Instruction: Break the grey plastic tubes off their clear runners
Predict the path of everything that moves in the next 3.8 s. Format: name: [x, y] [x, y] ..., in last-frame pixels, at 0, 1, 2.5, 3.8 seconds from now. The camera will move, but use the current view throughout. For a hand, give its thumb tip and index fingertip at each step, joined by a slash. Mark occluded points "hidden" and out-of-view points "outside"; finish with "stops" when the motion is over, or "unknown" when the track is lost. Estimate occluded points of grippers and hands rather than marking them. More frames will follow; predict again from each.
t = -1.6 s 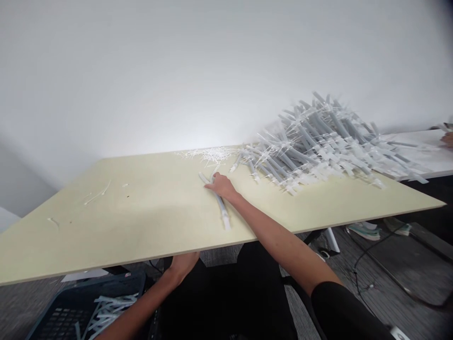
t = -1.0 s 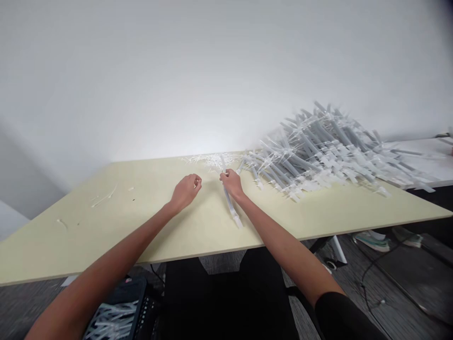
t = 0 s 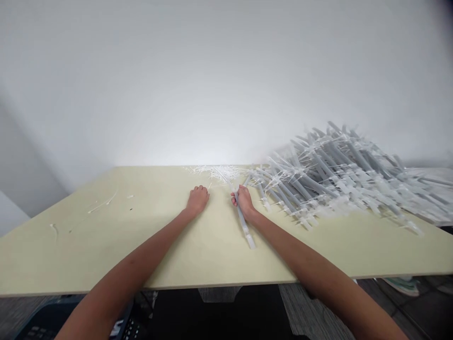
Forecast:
grey Y-shaped plastic tube assembly: [240, 213] [236, 214] [229, 195] [238, 208]
left hand: [209, 194]/[207, 194] [227, 204]/[226, 204] [218, 196]/[217, 196] [221, 196]/[223, 194]
right hand: [238, 190]/[238, 186] [228, 188]/[230, 184] [224, 195]/[225, 194] [233, 182]/[230, 187]

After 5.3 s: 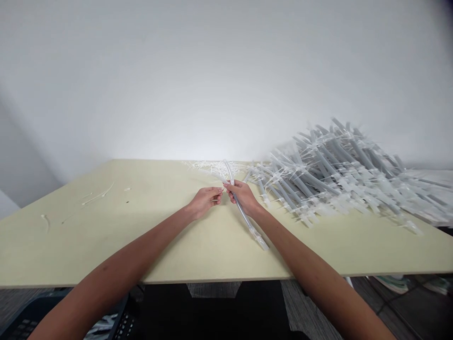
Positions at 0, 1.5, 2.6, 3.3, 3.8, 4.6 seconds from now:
left hand: [223, 190]/[225, 193] [223, 190]/[221, 194] [222, 192]/[218, 193] [221, 191]/[217, 193] [222, 188]/[221, 195] [225, 190]/[224, 202]
right hand: [226, 185]/[226, 185] [224, 188]/[226, 183] [227, 183]/[227, 187] [230, 180]/[231, 187] [233, 177]/[228, 185] [233, 176]/[226, 183]

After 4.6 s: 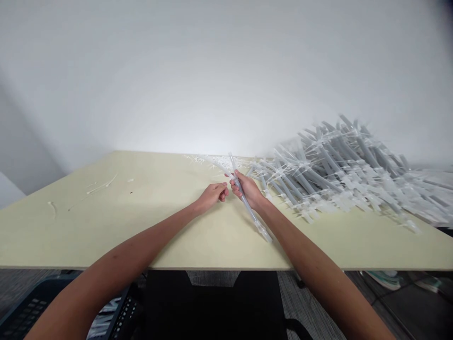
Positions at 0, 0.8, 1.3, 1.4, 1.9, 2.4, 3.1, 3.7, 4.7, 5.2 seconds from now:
left hand: [228, 184]/[227, 195] [227, 185]/[227, 196] [226, 180]/[225, 186] [227, 180]/[226, 186] [225, 180]/[225, 185] [225, 182]/[225, 194] [225, 179]/[227, 187] [227, 179]/[226, 185] [224, 181]/[224, 193] [219, 179]/[219, 182]
right hand: [236, 170]/[229, 176] [230, 177]/[230, 178] [230, 175]/[222, 178] [231, 175]/[223, 177] [232, 173]/[227, 180] [231, 175]/[228, 178] [235, 171]/[228, 174] [235, 171]/[227, 180] [227, 177]/[225, 179] [236, 172]/[236, 178]

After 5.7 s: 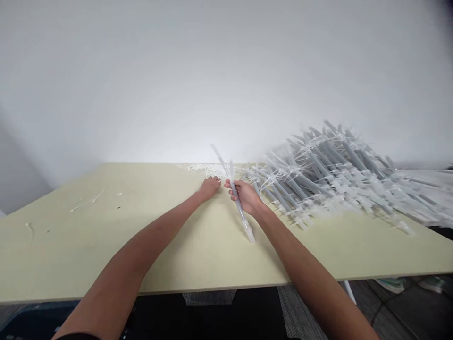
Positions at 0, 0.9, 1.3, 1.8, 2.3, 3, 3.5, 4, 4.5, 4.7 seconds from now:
grey Y-shaped plastic tube assembly: [237, 199] [235, 208] [231, 211] [230, 211] [235, 212] stops
left hand: [218, 187]/[221, 186] [203, 187]/[200, 185] [204, 188]/[203, 189] [211, 192]/[213, 194] [212, 194]/[215, 192] [213, 194]/[217, 192] [214, 194]/[216, 198] [214, 193]/[214, 195] [211, 194]/[207, 196] [211, 195]/[206, 197]
right hand: [234, 182]/[230, 182] [228, 182]/[221, 183] [221, 183]/[217, 189] [224, 178]/[214, 187] [219, 185]/[220, 190] [217, 188]/[220, 190] [216, 189]/[219, 189] [214, 191]/[217, 188] [216, 188]/[219, 198] [216, 187]/[220, 199]

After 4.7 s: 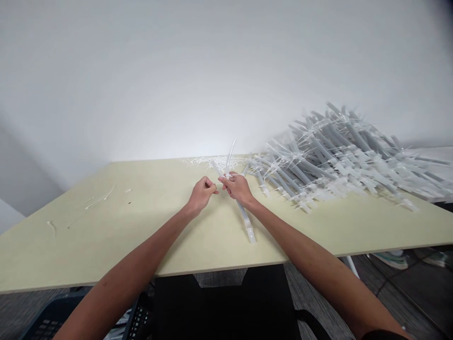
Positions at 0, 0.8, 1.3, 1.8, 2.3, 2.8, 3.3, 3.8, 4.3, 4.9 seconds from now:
left hand: [216, 186]/[212, 188] [217, 179]/[220, 184] [217, 180]/[222, 188] [219, 183]/[220, 196] [216, 178]/[218, 185] [219, 180]/[220, 186] [216, 181]/[219, 191] [218, 184]/[218, 197] [208, 188]/[206, 183] [203, 189]/[202, 188]
right hand: [221, 178]/[225, 189] [222, 174]/[220, 188] [225, 172]/[221, 186] [222, 175]/[222, 186] [224, 173]/[222, 187] [222, 173]/[219, 191] [223, 174]/[219, 185] [219, 180]/[222, 192] [227, 174]/[227, 182] [226, 177]/[228, 163]

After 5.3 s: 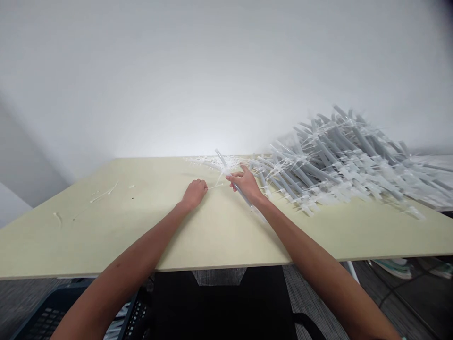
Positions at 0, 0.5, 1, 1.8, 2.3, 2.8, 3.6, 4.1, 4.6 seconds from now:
grey Y-shaped plastic tube assembly: [241, 192] [243, 194] [235, 195] [232, 197] [229, 195] [228, 195] [230, 193] [230, 193] [233, 196]
small white zip tie: [214, 184] [216, 176] [224, 188] [218, 187] [218, 184] [218, 184] [221, 183] stops
left hand: [205, 188]/[206, 190] [212, 184]/[211, 188] [224, 189]/[223, 192] [214, 181]/[214, 179] [213, 183]/[213, 181] [213, 183]/[213, 181] [214, 182]/[216, 180] [215, 182]/[216, 181] [218, 184]/[220, 185]
right hand: [227, 177]/[239, 162] [234, 174]/[240, 172] [224, 181]/[226, 178] [219, 187]/[222, 186] [222, 180]/[223, 177] [228, 180]/[222, 180] [236, 169]/[223, 178] [229, 172]/[222, 179] [224, 178]/[222, 182]

